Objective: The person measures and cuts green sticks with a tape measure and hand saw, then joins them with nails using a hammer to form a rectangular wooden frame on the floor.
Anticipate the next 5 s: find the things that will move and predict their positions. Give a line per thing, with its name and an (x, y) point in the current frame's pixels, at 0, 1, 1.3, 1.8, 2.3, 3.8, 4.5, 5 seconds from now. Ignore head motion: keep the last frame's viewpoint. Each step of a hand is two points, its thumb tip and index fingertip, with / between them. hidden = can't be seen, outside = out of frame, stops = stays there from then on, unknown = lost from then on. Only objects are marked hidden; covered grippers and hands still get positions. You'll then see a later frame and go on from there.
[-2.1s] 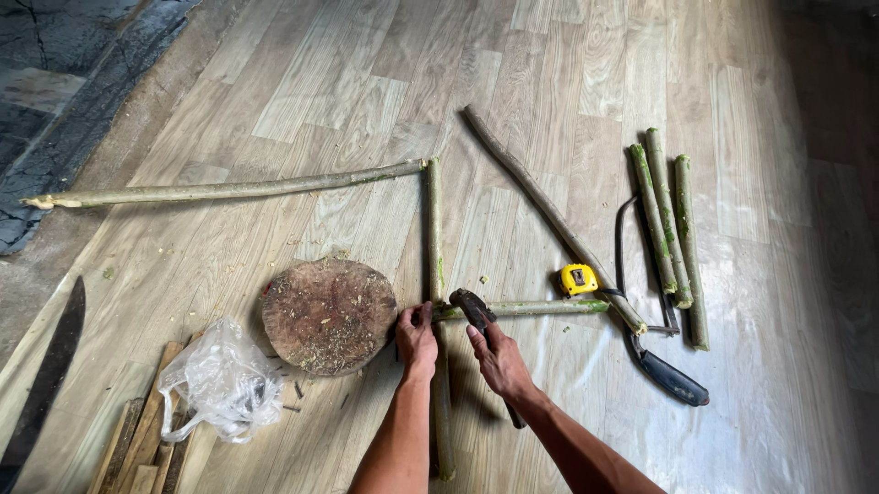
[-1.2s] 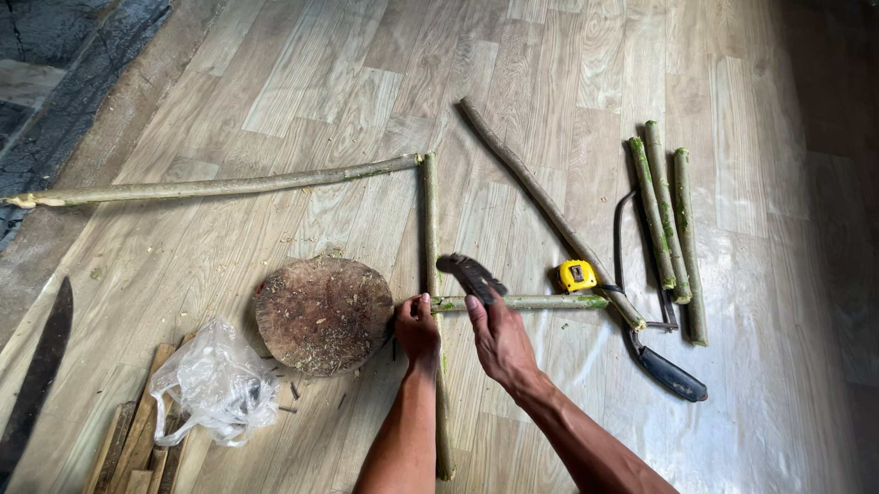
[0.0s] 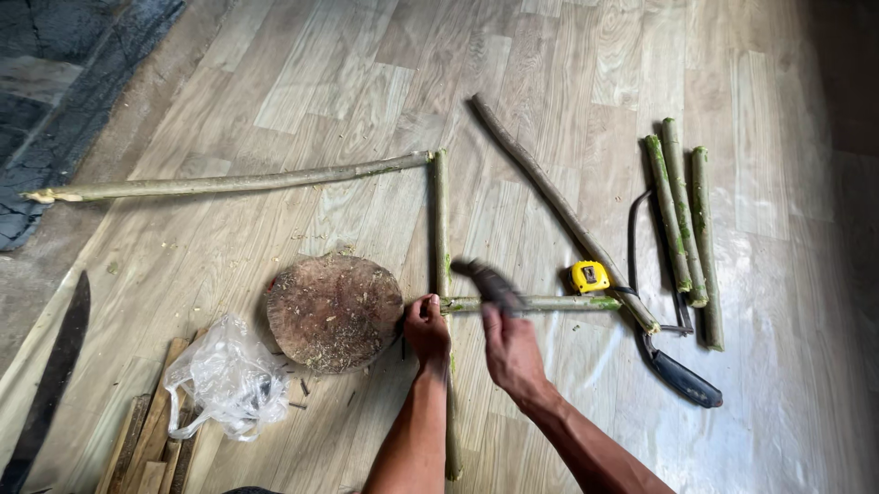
right hand: (487, 307)/(485, 295) (485, 309)/(481, 305) (478, 302)/(480, 299) (480, 297)/(480, 287) (491, 296)/(488, 311) (479, 315)/(483, 316) (479, 308)/(480, 310) (475, 308)/(478, 310)

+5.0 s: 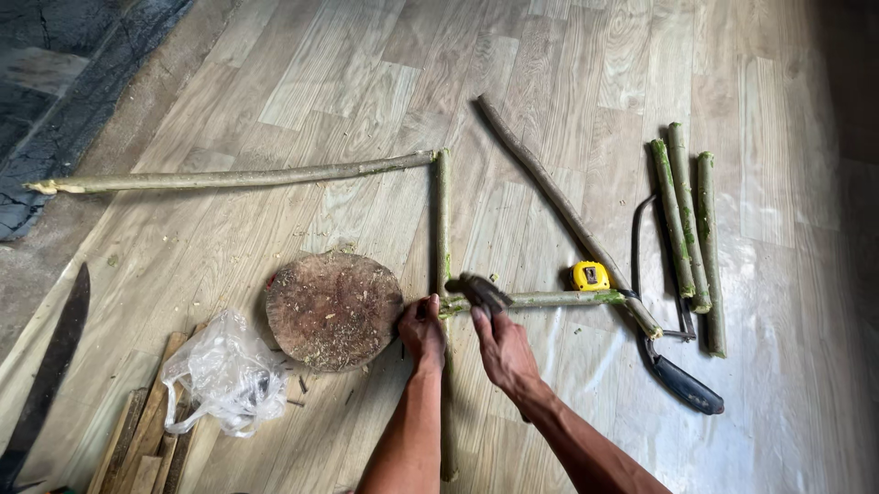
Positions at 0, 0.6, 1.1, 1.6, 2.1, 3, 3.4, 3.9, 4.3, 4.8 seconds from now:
claw hammer: (493, 318) (506, 317) (497, 312) (489, 336) (489, 339) (552, 358) stops
left hand: (431, 294)/(436, 298) (431, 299)/(436, 300) (427, 296)/(436, 299) (429, 296)/(432, 299) (431, 296)/(435, 298) (463, 319)/(428, 306) (461, 324)/(428, 303) (457, 324)/(425, 303) (460, 320)/(416, 300) (437, 309)/(430, 310)
right hand: (478, 306)/(481, 309) (489, 307)/(482, 286) (473, 303)/(475, 297) (474, 325)/(485, 333) (471, 328)/(481, 328) (533, 342)/(546, 316) (559, 308)/(556, 290) (558, 305)/(556, 288) (549, 307)/(558, 281) (503, 311)/(506, 307)

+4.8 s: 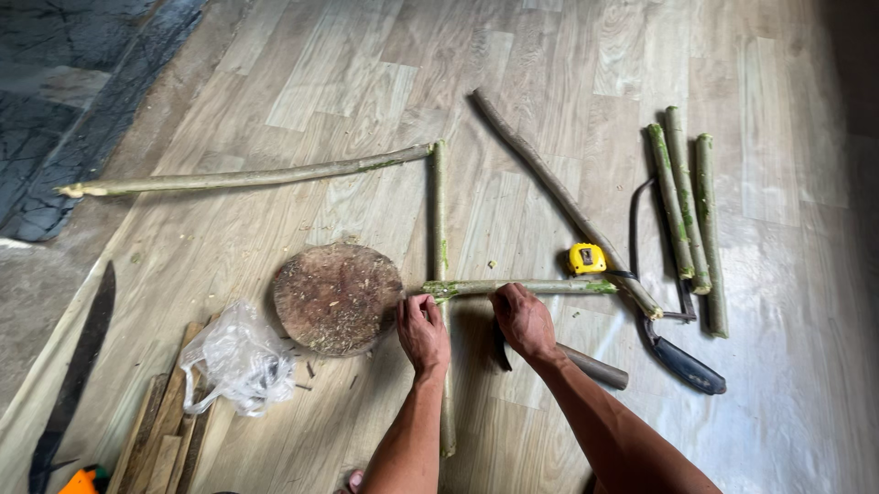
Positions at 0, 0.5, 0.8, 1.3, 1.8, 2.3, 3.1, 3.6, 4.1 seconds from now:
claw hammer: (556, 354) (556, 354) (556, 354) (556, 354) (556, 354) (556, 354) (556, 354) (540, 340) (657, 338)
straight green stick: (711, 235) (711, 235) (711, 235) (706, 228) (699, 237) (586, 203) (618, 232) (506, 297) (660, 261)
left hand: (434, 297)/(428, 298) (494, 301)/(491, 286) (511, 302)/(509, 276) (517, 299)/(516, 269) (520, 295)/(515, 272) (522, 291)/(517, 275) (506, 299)/(491, 273) (446, 312)/(428, 309) (453, 307)/(420, 293)
right hand: (497, 297)/(501, 294) (598, 277)/(605, 262) (638, 267)/(654, 255) (687, 260)/(707, 257) (699, 275)/(709, 292) (578, 277)/(582, 289) (616, 305)/(625, 316) (555, 358)/(581, 340) (669, 337)/(694, 344)

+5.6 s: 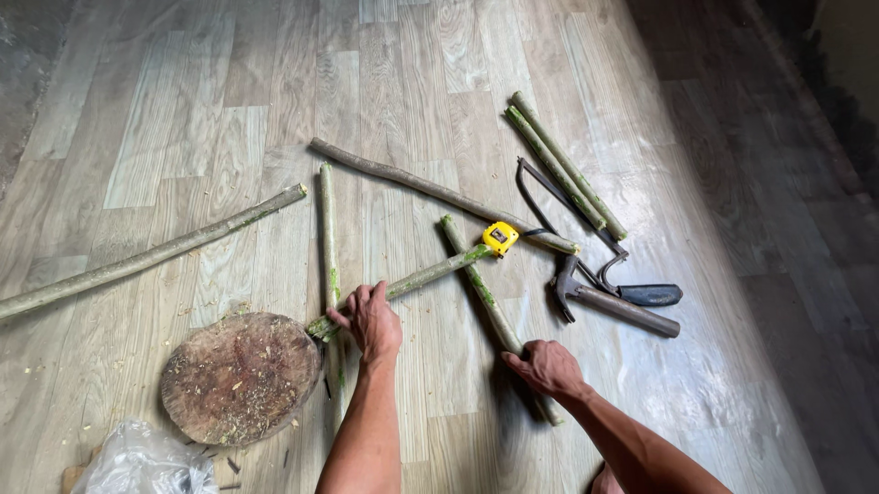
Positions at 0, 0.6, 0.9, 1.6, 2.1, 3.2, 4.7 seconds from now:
short mossy green stick: (401, 287) (414, 286) (412, 269) (414, 278) (429, 290) (411, 269) (411, 269)
straight green stick with mossy middle: (334, 313) (350, 326) (355, 319) (355, 324) (358, 321) (345, 306) (347, 297)
straight green stick: (497, 318) (493, 326) (501, 325) (502, 332) (502, 332) (504, 319) (514, 346)
left hand: (384, 310)/(382, 286) (367, 355)/(338, 338) (373, 353)/(347, 338) (369, 344)/(335, 332) (373, 342)/(333, 328) (360, 321)/(325, 312) (370, 334)/(340, 315)
right hand: (506, 354)/(529, 366) (485, 307)/(500, 297) (491, 308)/(502, 296) (434, 271)/(436, 256) (424, 304)/(444, 285) (488, 290)/(502, 264) (492, 304)/(505, 263)

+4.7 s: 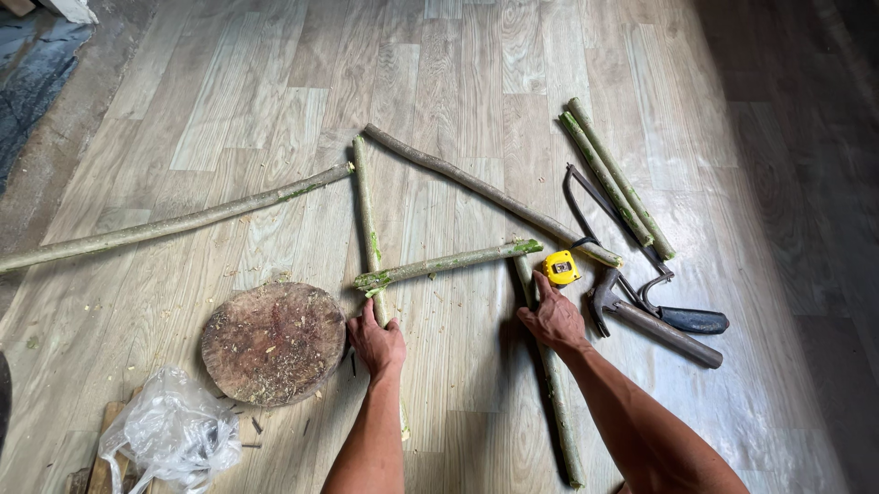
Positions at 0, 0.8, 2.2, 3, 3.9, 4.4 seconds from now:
claw hammer: (647, 322) (647, 322) (542, 313) (588, 274) (472, 295) (480, 296)
short mossy green stick: (448, 263) (469, 286) (472, 278) (495, 336) (495, 378) (479, 383)
straight green stick with mossy middle: (378, 285) (399, 320) (400, 317) (412, 308) (429, 308) (432, 299)
straight green stick: (545, 357) (495, 388) stops
yellow tape measure: (560, 268) (560, 268) (560, 268) (545, 263) (540, 272) (540, 272)
left hand: (396, 324)/(369, 302) (404, 333)/(393, 340) (427, 315)/(432, 292) (435, 321)/(460, 316) (469, 330)/(466, 325) (457, 328)/(458, 328)
right hand: (522, 312)/(540, 273) (473, 299)/(471, 275) (534, 300)/(529, 304) (563, 270)/(573, 283) (460, 286)/(471, 280) (470, 291)/(473, 287)

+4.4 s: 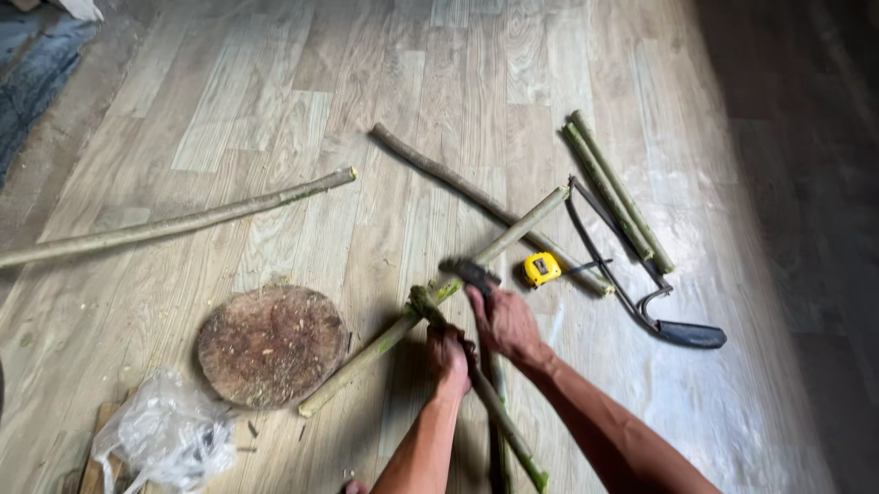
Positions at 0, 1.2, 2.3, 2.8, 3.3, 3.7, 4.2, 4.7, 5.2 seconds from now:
claw hammer: (486, 295) (519, 282) (522, 281) (520, 314) (513, 291) (517, 313) (506, 294) (506, 298) (498, 304)
short mossy green stick: (479, 384) (478, 387) (480, 399) (481, 409) (470, 398) (476, 397) (475, 394) (471, 401) (482, 396)
straight green stick with mossy middle: (434, 299) (444, 299) (455, 302) (455, 314) (453, 310) (451, 305) (456, 300) (440, 305) (448, 302)
left hand: (459, 329)/(459, 328) (464, 335)/(459, 336) (469, 338)/(467, 340) (468, 327)/(471, 335) (463, 344)/(463, 348) (469, 336)/(473, 344) stops
right hand: (474, 291)/(477, 287) (498, 279)/(492, 272) (502, 273)/(498, 267) (501, 297)/(505, 286) (498, 279)/(500, 277) (501, 305)/(511, 308) (488, 284)/(495, 288) (492, 292)/(495, 290) (484, 297)/(489, 295)

